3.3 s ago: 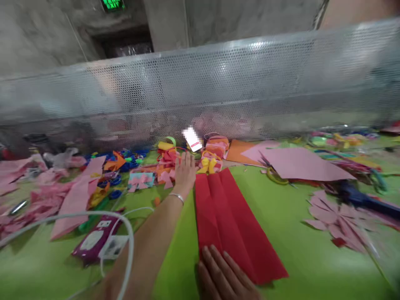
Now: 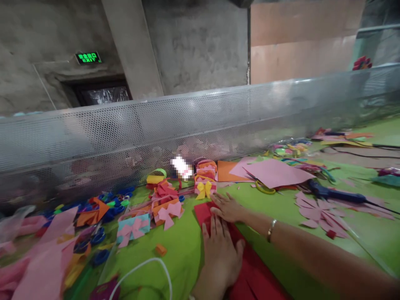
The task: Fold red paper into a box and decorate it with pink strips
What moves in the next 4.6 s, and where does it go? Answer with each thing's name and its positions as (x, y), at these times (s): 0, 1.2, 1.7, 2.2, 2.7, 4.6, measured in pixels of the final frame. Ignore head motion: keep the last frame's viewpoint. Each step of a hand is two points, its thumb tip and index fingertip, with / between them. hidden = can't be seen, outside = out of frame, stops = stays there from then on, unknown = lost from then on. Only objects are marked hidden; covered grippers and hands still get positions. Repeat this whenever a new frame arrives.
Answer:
red paper sheet: (234, 250) hidden (221, 235) (231, 253) (252, 259) (222, 242)

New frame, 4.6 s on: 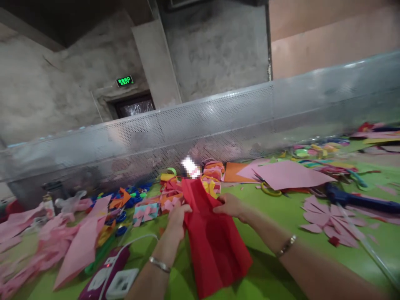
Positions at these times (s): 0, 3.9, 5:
red paper sheet: (212, 233) (216, 225) (222, 238)
left hand: (192, 213)/(193, 197) (206, 217)/(202, 218) (214, 227)/(215, 218)
right hand: (214, 213)/(215, 213) (214, 206)/(215, 207) (217, 205)/(207, 182)

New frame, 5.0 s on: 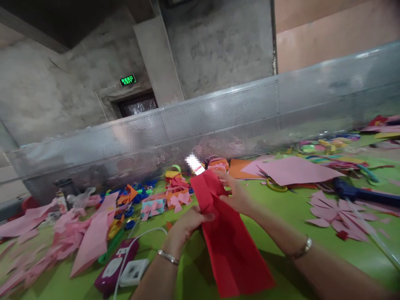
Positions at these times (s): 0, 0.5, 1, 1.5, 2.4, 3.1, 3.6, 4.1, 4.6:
red paper sheet: (226, 229) (232, 227) (231, 227) (229, 228) (236, 235) (223, 221) (224, 223) (227, 229) (229, 229)
left hand: (218, 218)/(219, 211) (216, 202)/(217, 210) (216, 213)/(215, 207) (214, 205)/(209, 204) (224, 226)/(226, 218) (213, 209)/(209, 210) (210, 216)/(210, 203) (213, 213)/(214, 204) (208, 200)/(214, 203)
right hand: (221, 198)/(211, 176) (218, 201)/(214, 202) (225, 204)/(214, 202) (223, 202)/(218, 204) (220, 198)/(215, 201) (222, 189)/(211, 187) (227, 206)/(207, 196) (223, 207)/(208, 201) (222, 206)/(208, 200)

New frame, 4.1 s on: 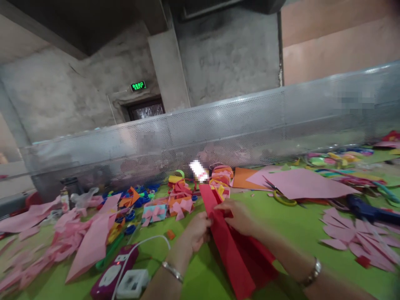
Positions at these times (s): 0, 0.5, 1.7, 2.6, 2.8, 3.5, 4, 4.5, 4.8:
red paper sheet: (233, 242) (234, 243) (241, 250) (230, 242) (227, 239) (218, 258) (217, 255) (232, 264) (230, 260)
dark blue glue gun: (370, 212) (370, 212) (370, 212) (370, 212) (370, 212) (361, 209) (386, 213) (396, 224) (320, 248)
left hand: (218, 223)/(219, 214) (213, 208)/(219, 213) (226, 220)/(229, 224) (216, 208)/(217, 214) (216, 210)/(215, 213) (206, 220)/(200, 200) (284, 299)/(242, 253) outside/(262, 271) outside/(265, 278)
right hand: (228, 218)/(213, 209) (228, 216)/(213, 209) (223, 218)/(220, 211) (229, 209)/(237, 211) (230, 208)/(234, 207) (361, 203)/(351, 203) outside (383, 236)/(367, 245) (327, 252)/(312, 266)

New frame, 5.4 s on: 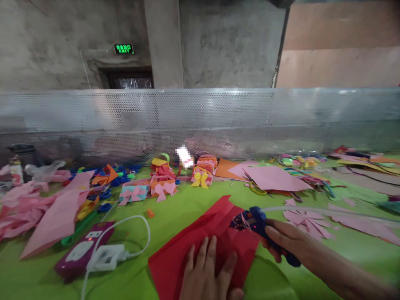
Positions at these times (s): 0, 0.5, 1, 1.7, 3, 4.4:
red paper sheet: (205, 242) (206, 239) (206, 239) hidden (208, 235) (224, 229)
dark blue glue gun: (259, 225) (261, 218) (261, 216) (251, 207) (236, 192) hidden
right hand: (259, 228)/(262, 246) (259, 221)/(263, 234) (258, 221)/(264, 234) (246, 211)/(247, 221) (232, 200)/(231, 206) unknown

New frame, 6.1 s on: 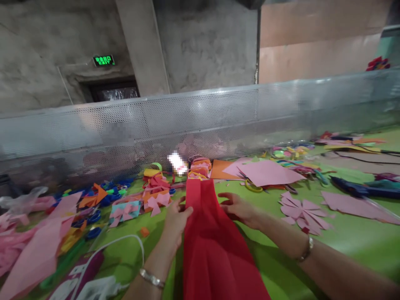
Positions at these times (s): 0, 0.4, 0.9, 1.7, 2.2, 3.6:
red paper sheet: (212, 242) (209, 230) (216, 227) (212, 227) (214, 238) (219, 238)
left hand: (195, 208)/(189, 196) (185, 201)/(182, 196) (205, 214)/(204, 205) (205, 203)/(205, 203) (214, 213)/(212, 208) (215, 213)/(214, 212)
right hand: (218, 209)/(216, 198) (214, 212)/(211, 214) (221, 211)/(223, 208) (213, 211)/(210, 213) (210, 216)/(211, 214) (212, 229)/(205, 216)

